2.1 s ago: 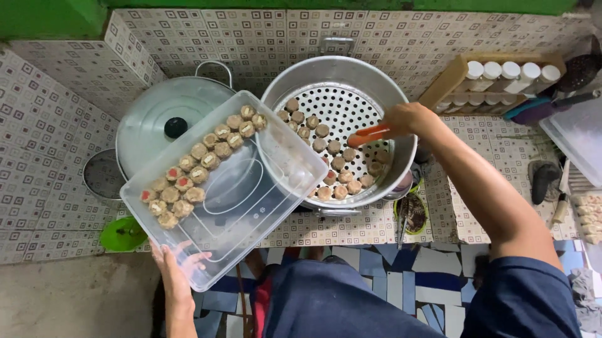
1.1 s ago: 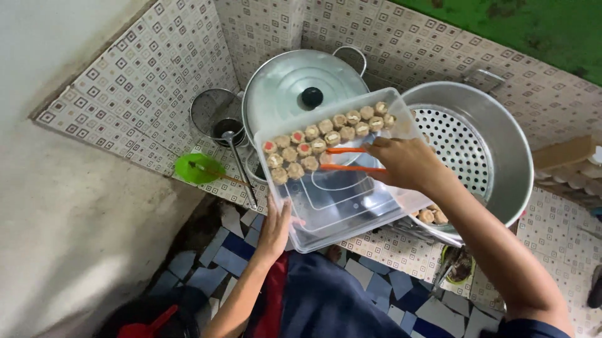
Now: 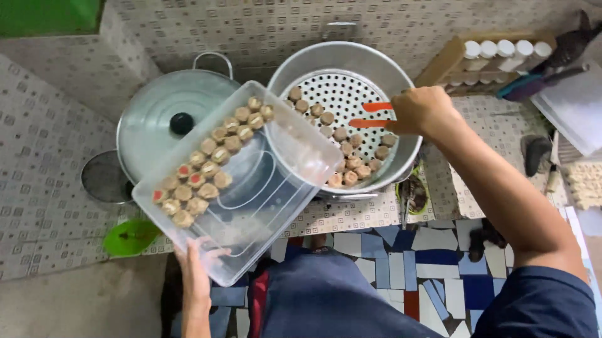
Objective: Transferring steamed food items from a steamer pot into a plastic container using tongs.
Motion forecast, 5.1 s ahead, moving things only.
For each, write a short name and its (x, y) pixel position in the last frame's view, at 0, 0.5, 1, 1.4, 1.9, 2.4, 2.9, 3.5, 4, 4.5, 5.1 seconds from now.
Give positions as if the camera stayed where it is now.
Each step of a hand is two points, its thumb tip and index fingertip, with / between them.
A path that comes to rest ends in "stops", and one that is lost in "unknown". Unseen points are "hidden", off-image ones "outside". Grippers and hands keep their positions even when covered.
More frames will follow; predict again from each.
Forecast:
orange tongs: (384, 115) (394, 138) (404, 98) (279, 141) (270, 154) (267, 154) (352, 111) (382, 132) (379, 133) (364, 99) (278, 137)
round steamed dumpling: (382, 153) (384, 153) (382, 102) (248, 154) (237, 168) (231, 167) (232, 165) (225, 168) (229, 168) stops
round steamed dumpling: hidden hidden hidden hidden hidden hidden hidden hidden (359, 142) (321, 111) (237, 156)
left hand: (188, 241)/(186, 231) (184, 242)/(166, 232) (189, 243)/(170, 231) (200, 243)/(182, 239) (203, 244)/(182, 235) (204, 242)/(181, 232) (196, 241)/(178, 231) (184, 232)/(163, 234) (188, 235)/(170, 231) (195, 243)/(173, 236) (193, 243)/(178, 232)
right hand: (389, 123)/(409, 121) (380, 139)/(407, 137) (381, 103)/(428, 113) (290, 148)/(261, 132) (279, 170)/(276, 141) (275, 167)/(271, 146) (354, 127)/(353, 97) (392, 137)/(389, 125) (383, 138)/(387, 129) (380, 110)/(365, 93) (287, 149)/(278, 125)

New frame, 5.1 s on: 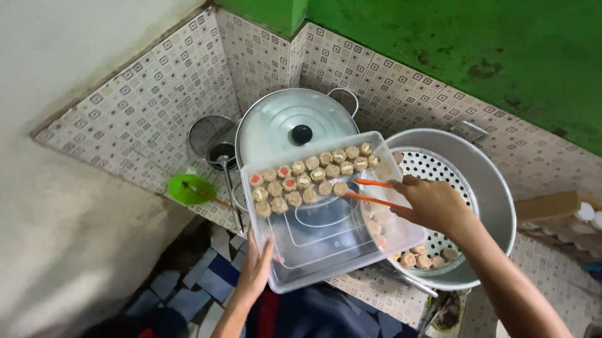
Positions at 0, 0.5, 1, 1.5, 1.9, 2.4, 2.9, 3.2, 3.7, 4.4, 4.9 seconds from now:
clear plastic container: (328, 211) (322, 210) (305, 210) (321, 210) (328, 212) (333, 210) (333, 211) (326, 211) (323, 209) (323, 209) (330, 209)
orange tongs: (384, 193) (383, 190) (476, 198) (445, 202) (458, 210) (426, 196) (403, 185) (405, 189) (461, 180) (460, 190) (426, 182)
round steamed dumpling: (309, 195) (309, 196) (296, 195) (310, 197) stops
round steamed dumpling: (325, 189) (321, 188) (308, 187) (321, 188) stops
round steamed dumpling: (340, 189) (335, 185) (323, 183) (335, 184) (341, 187) stops
round steamed dumpling: hidden hidden (434, 196) (423, 196) (427, 197) (391, 193) (352, 183) stops
white-topped steamed dumpling: hidden hidden (419, 184) (419, 184) (419, 184) (419, 184) (419, 184) (419, 184) (419, 184) (425, 182) (392, 183)
left hand: (269, 238)/(254, 218) (267, 238)/(256, 221) (241, 237)/(235, 224) (263, 239)/(251, 228) (273, 240)/(257, 225) (269, 243)/(254, 225) stops
right hand: (388, 208)/(388, 183) (387, 201)/(387, 176) (477, 208)/(497, 207) (447, 209)/(448, 200) (458, 209)/(453, 213) (438, 211)/(422, 185) (410, 199)/(406, 172) (412, 200)/(407, 178) (466, 192)/(462, 169) (466, 191)/(453, 191) (429, 194)/(415, 172)

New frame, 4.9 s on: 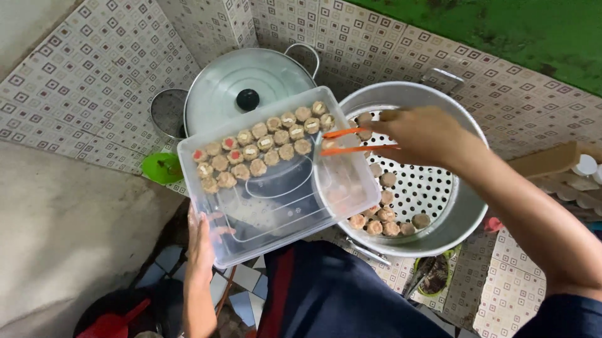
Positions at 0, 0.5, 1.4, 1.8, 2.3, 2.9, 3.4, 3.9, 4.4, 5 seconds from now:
orange tongs: (365, 140) (352, 146) (409, 205) (398, 207) (435, 201) (340, 138) (347, 138) (362, 121) (419, 175) (426, 186)
white-topped steamed dumpling: (328, 144) (318, 146) (317, 142) stops
red-topped steamed dumpling: hidden hidden hidden (387, 206) (386, 199) (332, 141) (330, 139) (333, 133) stops
right hand: (366, 153)/(356, 129) (364, 162)/(362, 127) (412, 213)/(427, 204) (407, 210)/(407, 202) (443, 205)/(426, 200) (356, 135)/(360, 135) (379, 137)/(370, 136) (370, 122)/(372, 105) (424, 185)/(430, 163) (429, 196)/(427, 193)

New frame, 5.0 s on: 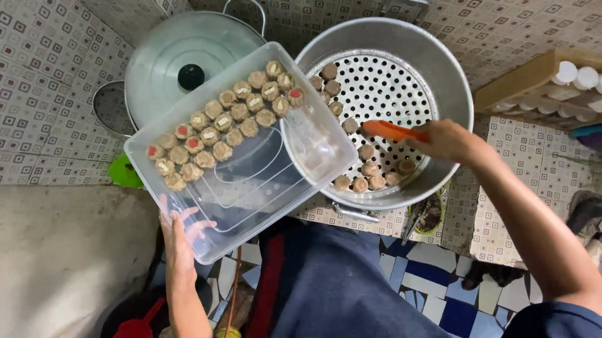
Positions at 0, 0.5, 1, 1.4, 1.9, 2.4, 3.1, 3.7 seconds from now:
clear plastic container: (240, 152) (250, 150) (248, 152) (259, 151) (243, 154) (240, 151) (241, 152) (245, 150)
orange tongs: (404, 133) (282, 179) (212, 188) (209, 191) (389, 135) (428, 160) (401, 167) (304, 170)
white-topped steamed dumpling: (281, 106) (281, 106) (267, 111) (281, 108) (284, 106) (281, 105) (281, 106) (273, 108)
red-topped steamed dumpling: (295, 96) (296, 96) (279, 102) (294, 98) (299, 97) (295, 95) (295, 96) (286, 98)
round steamed dumpling: (367, 131) (249, 181) (189, 196) (207, 193) (191, 197) (186, 196) (188, 196) (194, 197)
round steamed dumpling: hidden hidden hidden hidden (369, 169) (369, 169) (367, 166) (255, 170)
left hand: (169, 213)/(163, 195) (181, 212)/(189, 205) (175, 220)/(178, 199) (183, 221)/(195, 206) (168, 217)/(195, 207) (165, 216)/(165, 197) (166, 214)/(194, 206) (173, 217)/(193, 204)
right hand: (409, 143)/(407, 140) (304, 198)/(287, 165) (231, 205)/(219, 172) (228, 204)/(217, 177) (436, 148)/(405, 145) (479, 168)/(421, 170) (403, 172)/(417, 182) (324, 193)/(314, 153)

